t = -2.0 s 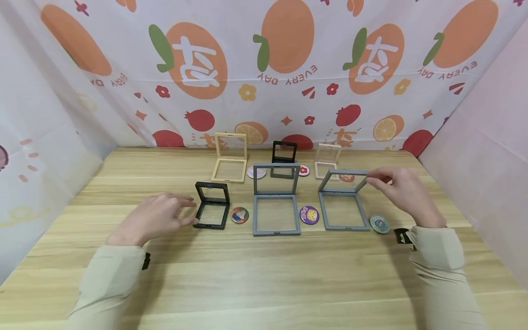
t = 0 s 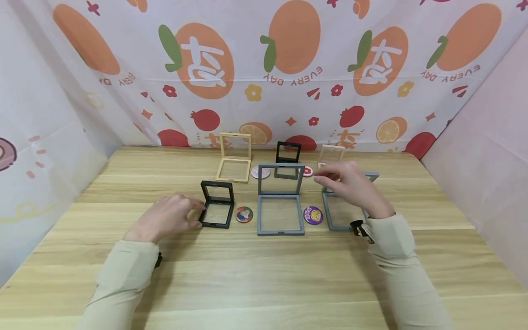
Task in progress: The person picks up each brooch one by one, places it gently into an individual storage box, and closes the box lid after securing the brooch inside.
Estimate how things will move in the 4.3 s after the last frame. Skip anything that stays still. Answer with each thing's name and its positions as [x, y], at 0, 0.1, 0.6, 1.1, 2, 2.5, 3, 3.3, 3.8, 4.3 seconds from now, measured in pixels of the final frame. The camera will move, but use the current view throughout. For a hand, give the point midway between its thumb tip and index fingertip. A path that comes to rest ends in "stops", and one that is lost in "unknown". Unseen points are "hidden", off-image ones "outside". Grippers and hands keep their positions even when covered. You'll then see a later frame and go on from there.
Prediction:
right hand: [300, 179] [299, 176] [292, 175] [281, 179] [258, 190] [248, 193] [239, 202] [237, 207] [234, 205] [231, 209]

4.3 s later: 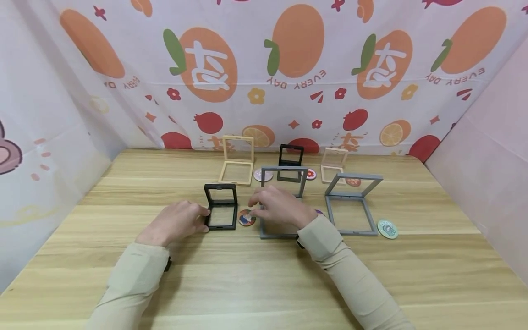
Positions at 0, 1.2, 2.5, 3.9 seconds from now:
right hand: [234, 212] [231, 221] [228, 223] [221, 220]

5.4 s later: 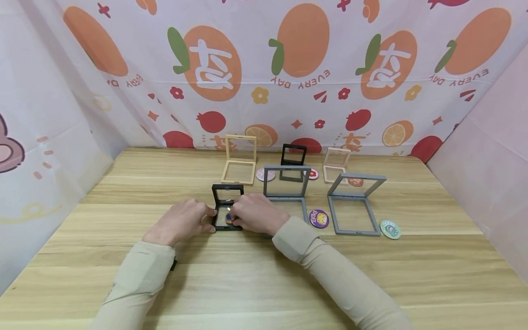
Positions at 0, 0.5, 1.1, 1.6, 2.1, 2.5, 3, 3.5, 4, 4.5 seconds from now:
left hand: [201, 224] [202, 224] [202, 224] [202, 225] [202, 224] [191, 197] [196, 185] [201, 185] [203, 190] [205, 197]
right hand: [218, 224] [214, 222] [212, 222] [215, 219] [220, 215] [229, 203] [226, 188] [222, 189] [222, 193] [224, 203]

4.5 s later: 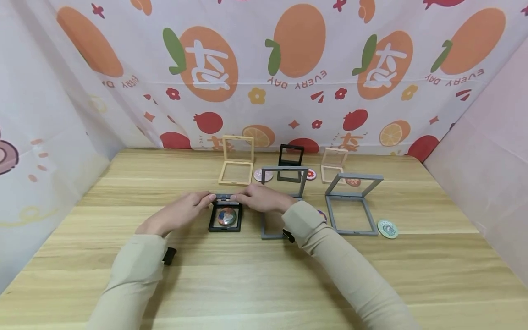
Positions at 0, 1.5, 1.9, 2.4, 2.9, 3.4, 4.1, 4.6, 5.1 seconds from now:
left hand: [202, 198] [202, 207] [202, 208] [203, 213] [203, 214] [203, 216] [203, 219] stops
right hand: [221, 205] [218, 214] [217, 210] [217, 212] [218, 213] [218, 215] [218, 217] stops

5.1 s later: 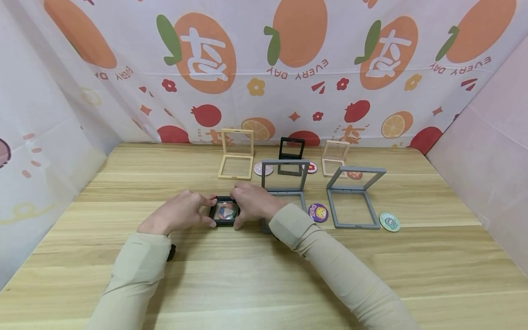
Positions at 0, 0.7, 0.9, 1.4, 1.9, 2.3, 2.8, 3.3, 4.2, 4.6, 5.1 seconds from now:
left hand: [202, 217] [202, 216] [202, 216] [202, 208] [204, 206] [211, 197] [222, 199] [235, 201] [242, 203] [242, 207] [243, 211]
right hand: [218, 215] [220, 217] [219, 217] [219, 213] [219, 211] [230, 197] [250, 196] [266, 193] [283, 195] [292, 198] [299, 201]

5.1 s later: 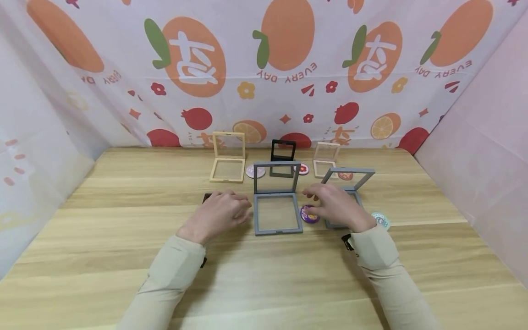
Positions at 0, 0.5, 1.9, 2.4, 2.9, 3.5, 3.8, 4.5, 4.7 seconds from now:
left hand: [235, 214] [238, 219] [242, 222] [243, 224] [243, 225] [242, 227] stops

